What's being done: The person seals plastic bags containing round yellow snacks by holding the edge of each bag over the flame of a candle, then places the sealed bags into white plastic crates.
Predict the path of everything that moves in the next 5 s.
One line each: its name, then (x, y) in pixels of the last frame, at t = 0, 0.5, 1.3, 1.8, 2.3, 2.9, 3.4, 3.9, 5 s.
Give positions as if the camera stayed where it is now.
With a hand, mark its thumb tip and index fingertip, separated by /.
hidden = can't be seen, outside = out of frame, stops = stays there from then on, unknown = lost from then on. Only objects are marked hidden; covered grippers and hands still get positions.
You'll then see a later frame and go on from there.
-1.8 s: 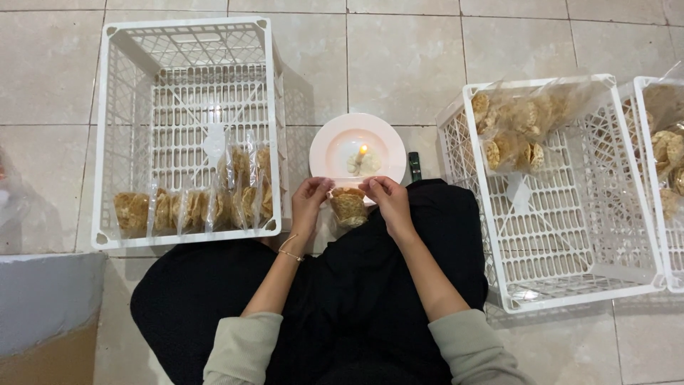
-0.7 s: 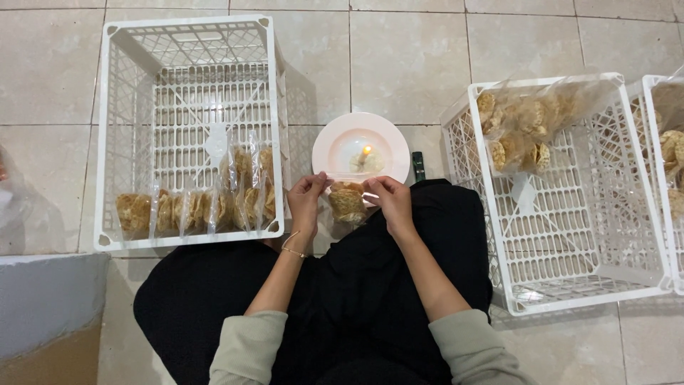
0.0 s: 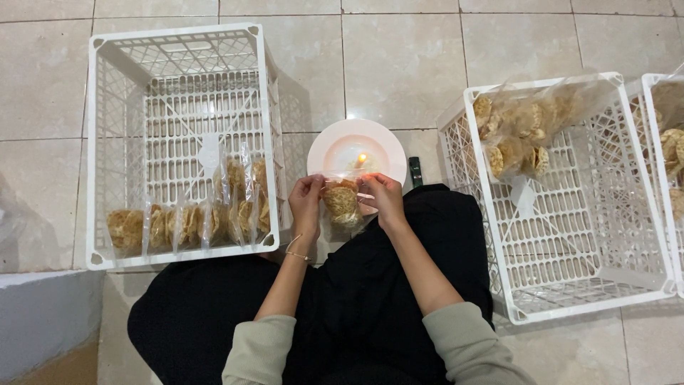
left hand: (320, 175)/(319, 177) (314, 169)/(315, 173) (312, 165)/(314, 169) (315, 164)/(317, 170) (318, 162)/(319, 168) (322, 161)/(323, 167) (325, 161)/(325, 167) (329, 160)/(329, 166) (334, 158)/(335, 165)
right hand: (362, 178)/(359, 179) (359, 171)/(353, 172) (358, 167)/(352, 169) (360, 168)/(354, 170) (362, 167)/(356, 170) (366, 167)/(360, 170) (368, 168)/(362, 170) (372, 169)/(366, 170) (377, 167)/(372, 170)

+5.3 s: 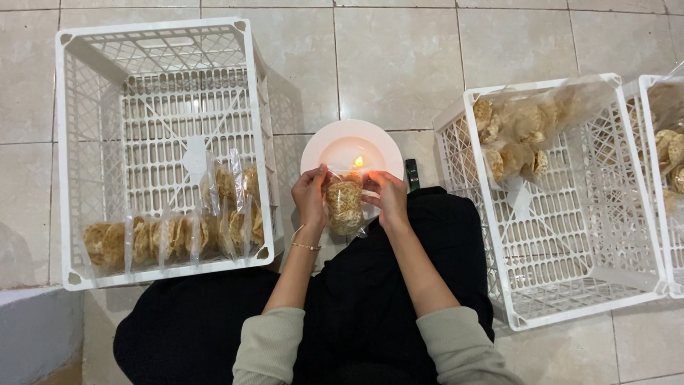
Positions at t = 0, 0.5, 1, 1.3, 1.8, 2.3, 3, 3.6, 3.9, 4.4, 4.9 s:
clear bag of round yellow snacks: (344, 203) (340, 202) (336, 200) (334, 200) (333, 200) (343, 201) (352, 201) (353, 201) (349, 202) (355, 200) (360, 198)
left hand: (325, 165)/(325, 172) (318, 165)/(319, 171) (314, 164)/(315, 170) (310, 165)/(312, 170) (309, 164)/(311, 171) (322, 164)/(323, 171) (335, 162)/(335, 168) (334, 163)/(335, 169) (329, 162)/(332, 169) (337, 160)/(338, 166) (344, 159)/(346, 166)
right hand: (371, 173)/(365, 176) (365, 172)/(359, 175) (361, 172)/(355, 174) (358, 173)/(352, 174) (356, 172)/(351, 173) (369, 173)/(362, 176) (380, 174)/(374, 177) (382, 174)/(375, 176) (379, 173)/(371, 176) (385, 174)/(376, 177) (390, 174)/(382, 176)

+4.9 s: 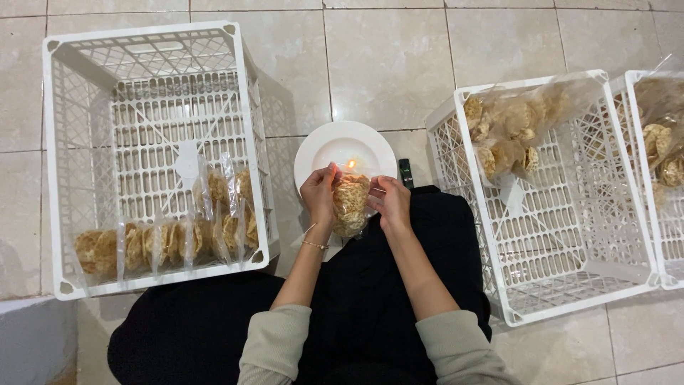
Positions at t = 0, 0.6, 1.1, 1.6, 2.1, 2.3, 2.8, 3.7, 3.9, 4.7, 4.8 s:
left hand: (334, 163)/(336, 170) (339, 162)/(342, 169) (340, 162)/(344, 170) (342, 164)/(346, 170) (344, 170)/(347, 170) (344, 170)/(347, 169) (343, 168)/(348, 169) (353, 171)/(355, 170) (349, 171)/(352, 170) (334, 165)/(338, 168) (334, 165)/(338, 167)
right hand: (380, 177)/(373, 179) (385, 179)/(377, 181) (386, 181)/(379, 181) (389, 181)/(382, 183) (387, 179)/(381, 181) (387, 179)/(381, 182) (387, 179)/(380, 182) (394, 183)/(387, 184) (392, 182)/(387, 184) (382, 174)/(378, 177) (382, 174)/(377, 177)

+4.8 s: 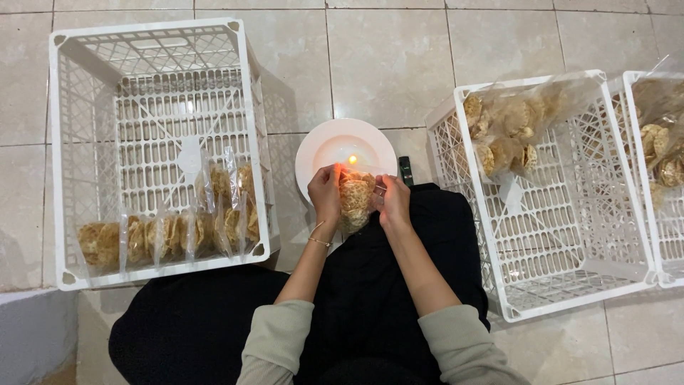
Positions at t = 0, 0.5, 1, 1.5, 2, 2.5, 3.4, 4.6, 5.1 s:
clear bag of round yellow snacks: (355, 197) (356, 197) (345, 203) (345, 210) (351, 212) (354, 212) (360, 213) (367, 210) (344, 196)
left hand: (337, 166)/(341, 168) (338, 165)/(342, 167) (319, 167)/(327, 172) (322, 174)/(329, 176) (330, 176)/(337, 178) (336, 178)/(343, 180) (346, 181)/(352, 182) (347, 182)/(353, 185) (306, 172)/(315, 171)
right hand: (385, 175)/(380, 178) (385, 175)/(381, 178) (373, 182)/(369, 186) (365, 182)/(369, 180) (361, 184)/(363, 184) (355, 186)/(358, 185) (352, 188)/(357, 175) (375, 166)/(372, 171) (348, 194)/(367, 154)

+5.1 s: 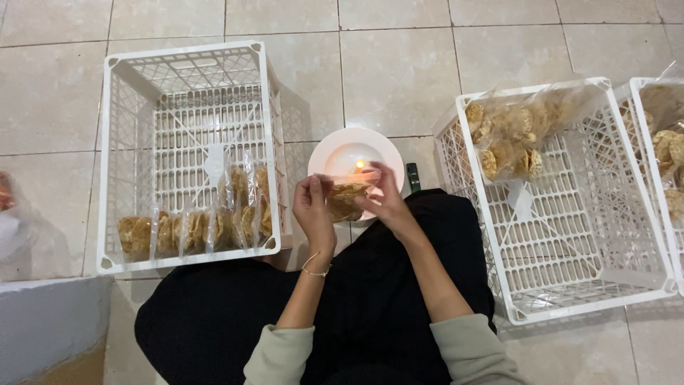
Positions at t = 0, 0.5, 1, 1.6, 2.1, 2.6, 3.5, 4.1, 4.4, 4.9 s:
clear bag of round yellow snacks: (345, 198) (341, 206) (207, 144) (225, 188) (222, 188) (218, 185) (211, 179) stops
clear bag of round yellow snacks: (530, 163) (530, 163) (530, 163) (530, 163) (530, 163) (530, 163) (530, 163) (536, 163) (548, 170) (545, 221)
left hand: (313, 178)/(322, 177) (343, 204)/(331, 178) (159, 161)/(153, 156) (198, 183)/(201, 192) (209, 195)/(194, 190) (211, 179)/(207, 166) (515, 218)/(529, 213) (519, 233)/(535, 225) (518, 233)/(530, 226) (520, 229)/(506, 185)
right hand: (353, 199)/(373, 162) (340, 210)/(342, 194) (352, 194)/(342, 180) (340, 209)/(330, 194) (343, 209)/(334, 194) (348, 207)/(354, 201) (553, 205)/(567, 191) (531, 183)/(544, 171) (567, 188)/(562, 183) (599, 213)/(590, 209)

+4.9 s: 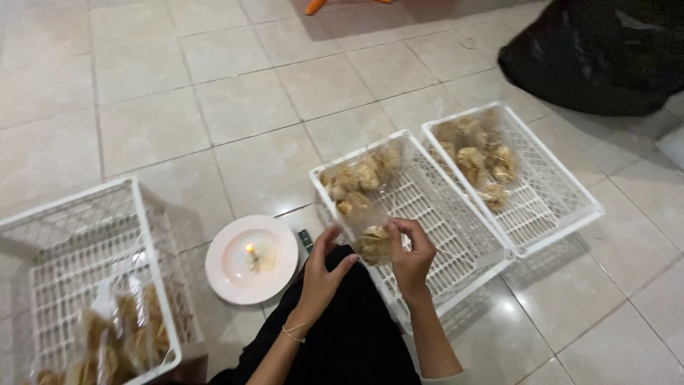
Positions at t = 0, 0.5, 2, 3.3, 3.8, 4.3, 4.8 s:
clear bag of round yellow snacks: (373, 243) (247, 291) (246, 302) (240, 302) stops
left hand: (356, 256)/(339, 227) (219, 277)/(225, 278) (218, 293)/(224, 291) (217, 296)/(217, 295) (214, 295)/(217, 288) (213, 301)/(221, 290) (216, 307)/(225, 296)
right hand: (393, 224)/(390, 224) (266, 260)/(268, 262) (257, 270)/(258, 271) (253, 278)/(252, 275) (260, 276)/(251, 283) (253, 290)/(248, 283) (251, 286)/(247, 283)

